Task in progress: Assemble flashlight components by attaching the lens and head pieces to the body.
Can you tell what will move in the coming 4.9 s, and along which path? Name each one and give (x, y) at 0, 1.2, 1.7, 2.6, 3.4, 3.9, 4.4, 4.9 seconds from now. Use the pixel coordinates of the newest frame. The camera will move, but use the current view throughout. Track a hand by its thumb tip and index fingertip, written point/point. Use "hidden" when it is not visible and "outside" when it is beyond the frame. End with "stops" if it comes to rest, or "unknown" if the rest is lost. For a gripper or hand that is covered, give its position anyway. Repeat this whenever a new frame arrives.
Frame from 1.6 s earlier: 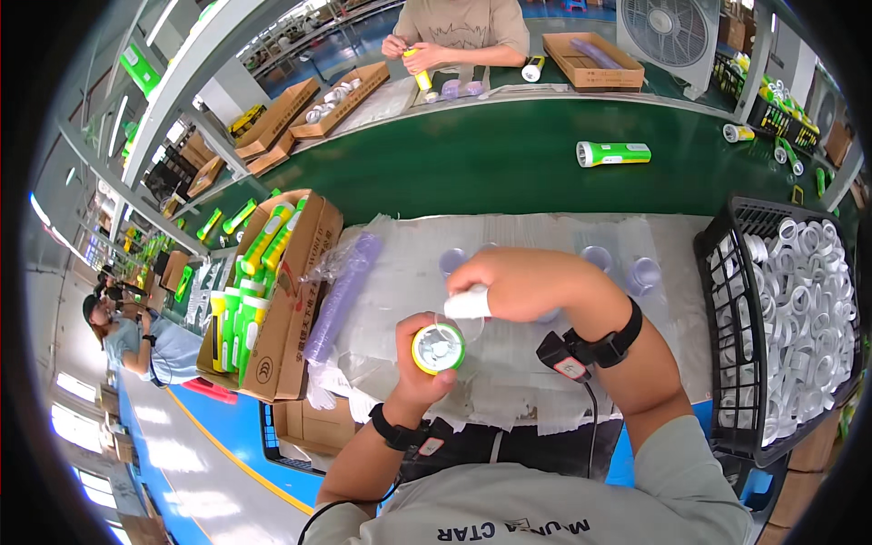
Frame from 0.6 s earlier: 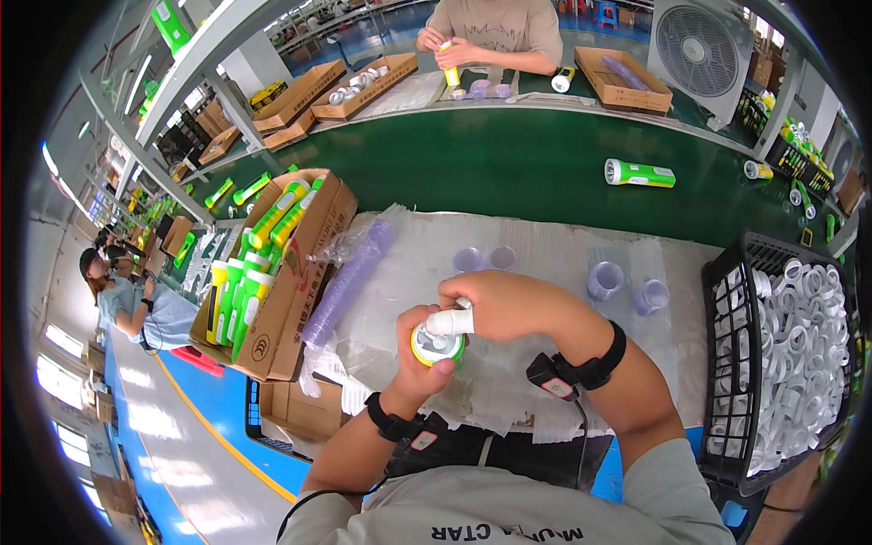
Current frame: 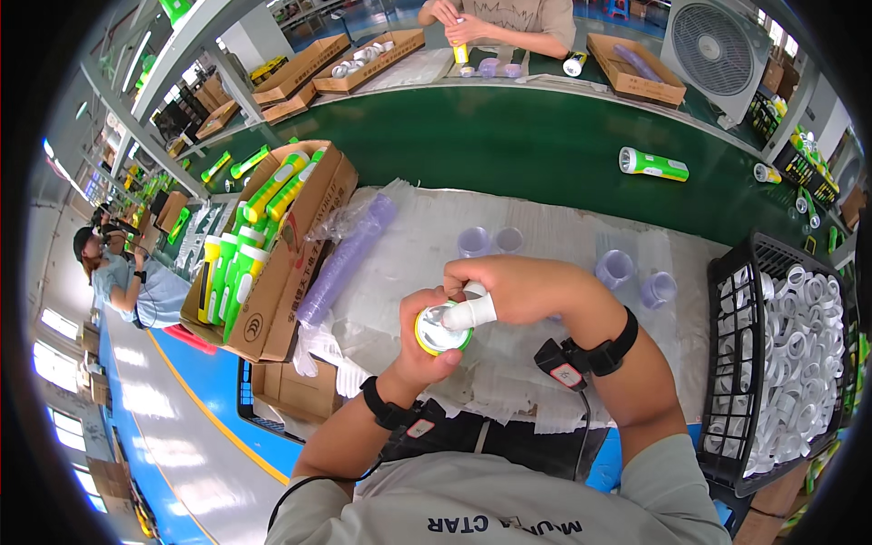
green and yellow flashlight body: (441, 334) (450, 330) (461, 337) (429, 325) (417, 322) (410, 356) (386, 414) (418, 423)
silver reflector cup: (441, 328) (452, 323) (464, 332) (430, 320) (424, 314) (422, 344) (409, 397) hidden
clear round lens: (444, 326) (456, 320) (465, 330) hidden (562, 297) stops
left hand: (457, 358)/(437, 294) (464, 349)/(443, 289) (476, 365)/(457, 295) (452, 352)/(422, 281) (430, 344)/(432, 289) (424, 370)/(448, 328) (403, 411)/(444, 393) (451, 440)/(477, 419)
right hand: (469, 321)/(460, 303) (458, 320)/(461, 297) (469, 327)/(470, 294) (507, 302)/(513, 292) (457, 320)/(437, 321) (463, 348)/(448, 353) (469, 400)/(437, 398) (494, 446)/(454, 441)

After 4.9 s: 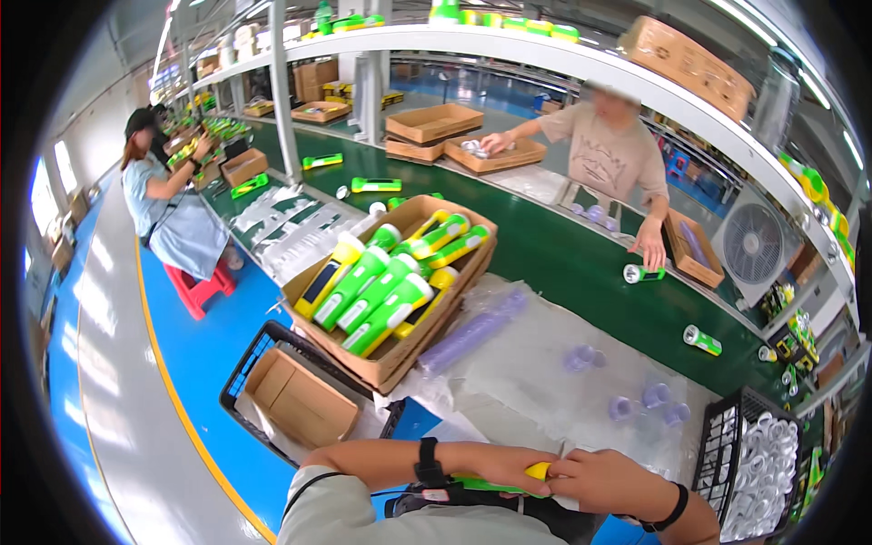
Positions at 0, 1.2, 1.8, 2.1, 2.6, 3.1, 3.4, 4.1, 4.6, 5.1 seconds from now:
green and yellow flashlight body: (511, 478) (554, 444) (596, 379) (580, 365) (589, 385) (585, 385) (573, 373) (575, 363) (584, 391) (577, 362)
silver reflector cup: hidden (583, 440) (638, 390) (607, 370) (609, 378) (601, 378) (587, 367) (575, 367) (594, 386) (588, 358)
left hand: (550, 490)/(558, 479) (578, 458)/(591, 439) (608, 396)/(623, 366) (593, 385)/(611, 358) (599, 400)/(615, 374) (597, 402)/(615, 371) (587, 392)/(593, 357) (579, 395)/(589, 346) (591, 411)/(604, 372) (590, 377)/(594, 346)
right hand: (578, 496)/(552, 490) (593, 461)/(597, 448) (632, 411)/(645, 394) (605, 389)/(612, 349) (608, 389)/(613, 362) (604, 389)/(601, 362) (590, 398)/(595, 356) (591, 411)/(590, 376) (603, 408)/(589, 379) (594, 422)/(584, 399)

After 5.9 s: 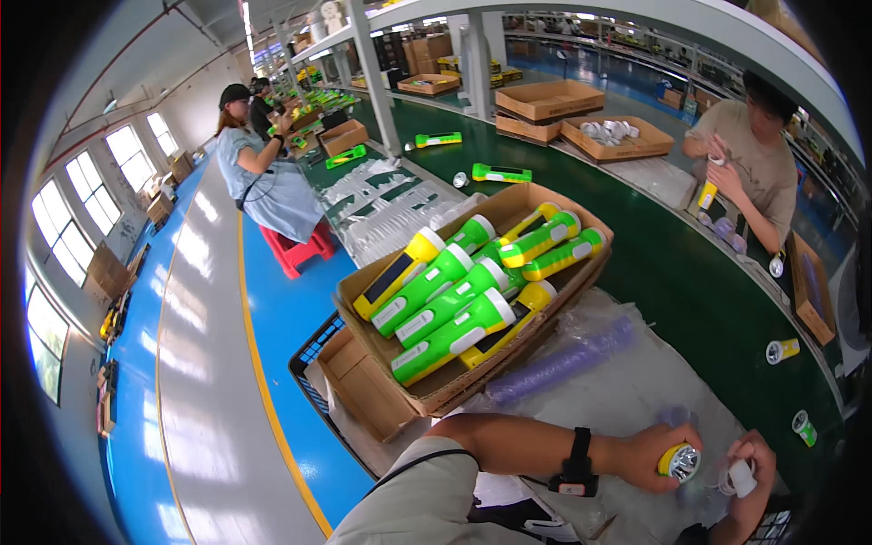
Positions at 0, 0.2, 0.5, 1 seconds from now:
green and yellow flashlight body: (672, 463) (639, 443) (650, 447) (650, 447)
silver reflector cup: (684, 463) (652, 446) stops
clear round lens: (725, 481) (664, 452) (655, 453) (649, 453)
left hand: (670, 483)/(693, 445) (641, 475)/(666, 425) (640, 487)/(674, 425) (638, 487)/(675, 428)
right hand: (729, 469)/(736, 455) (675, 434)/(687, 435) (672, 448)/(689, 447) (665, 445)/(684, 450)

